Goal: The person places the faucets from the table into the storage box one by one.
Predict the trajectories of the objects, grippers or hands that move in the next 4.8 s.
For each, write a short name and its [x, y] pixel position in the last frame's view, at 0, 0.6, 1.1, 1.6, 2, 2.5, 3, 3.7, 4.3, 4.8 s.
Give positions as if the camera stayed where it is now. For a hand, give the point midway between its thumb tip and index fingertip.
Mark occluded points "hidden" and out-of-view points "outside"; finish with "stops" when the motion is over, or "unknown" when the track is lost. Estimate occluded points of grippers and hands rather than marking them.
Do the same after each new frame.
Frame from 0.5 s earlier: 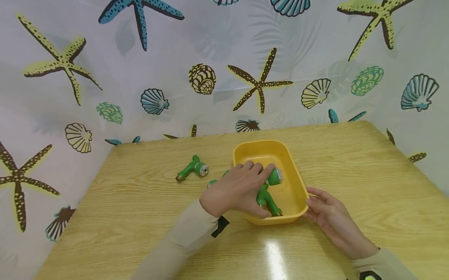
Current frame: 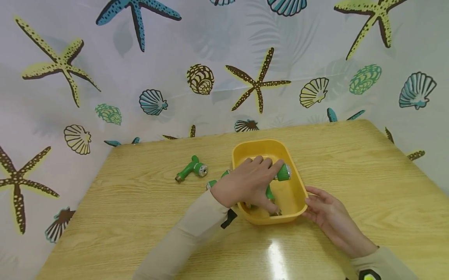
green faucet with chrome ring: [277, 177] [284, 165] [293, 169] [290, 177] [293, 182] [292, 186] [285, 199] [278, 192] stops
left hand: [279, 184] [285, 172] [292, 176] [287, 184] [289, 191] [289, 196] [293, 190] [292, 189] [297, 192] [274, 196]

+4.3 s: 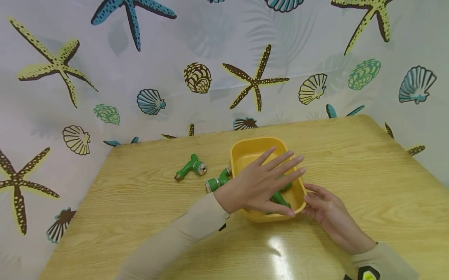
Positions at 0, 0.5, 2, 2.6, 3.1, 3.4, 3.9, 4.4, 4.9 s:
left hand: [295, 190] [272, 194] [213, 169] [209, 165] [205, 159] [206, 160] [203, 161] stops

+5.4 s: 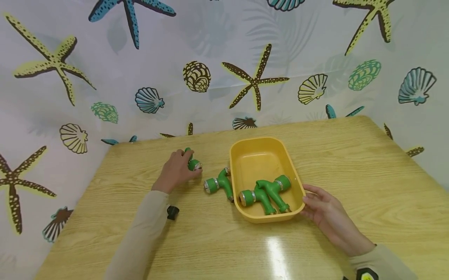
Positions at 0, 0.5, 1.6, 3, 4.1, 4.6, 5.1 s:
green faucet with brass thread: [191, 160] [199, 158] [222, 154] [261, 160] [281, 188] [281, 191] [280, 193]
left hand: [200, 161] [209, 158] [232, 155] [270, 164] [289, 194] [287, 195] [286, 198]

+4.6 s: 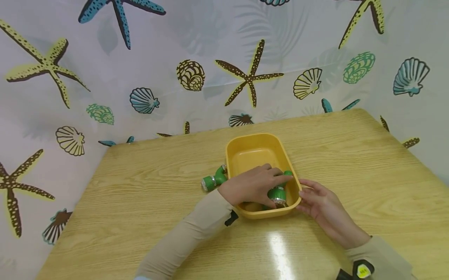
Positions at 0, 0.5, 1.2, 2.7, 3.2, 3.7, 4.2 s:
left hand: [283, 191] [282, 193] [284, 185] [213, 189] [206, 195] [206, 194] [214, 187]

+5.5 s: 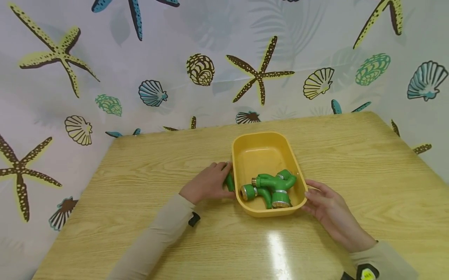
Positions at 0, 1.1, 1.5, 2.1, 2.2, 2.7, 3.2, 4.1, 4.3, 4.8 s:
green faucet with chrome nozzle: [229, 179] [225, 177] [219, 178] [212, 178] [211, 176] [208, 168] [200, 162] [207, 158] [210, 154] [222, 147]
left hand: [237, 177] [231, 187] [227, 186] [222, 184] [221, 182] [217, 175] [210, 170] [217, 167] [220, 164] [230, 157]

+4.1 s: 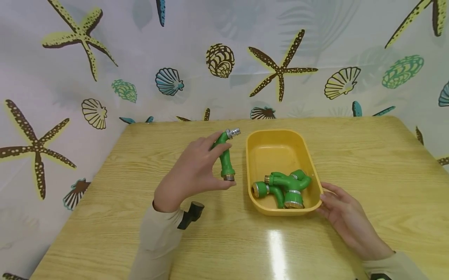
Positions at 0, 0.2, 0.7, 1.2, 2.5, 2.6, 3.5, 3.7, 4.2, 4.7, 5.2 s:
green faucet with chrome nozzle: [224, 152] [227, 149] [239, 142] [246, 142] [268, 139] [268, 141] [275, 147] [276, 150] [283, 159] [286, 166] [287, 171]
left hand: [233, 163] [236, 160] [248, 154] [254, 152] [274, 150] [274, 150] [279, 156] [281, 158] [287, 168] [290, 175] [291, 179]

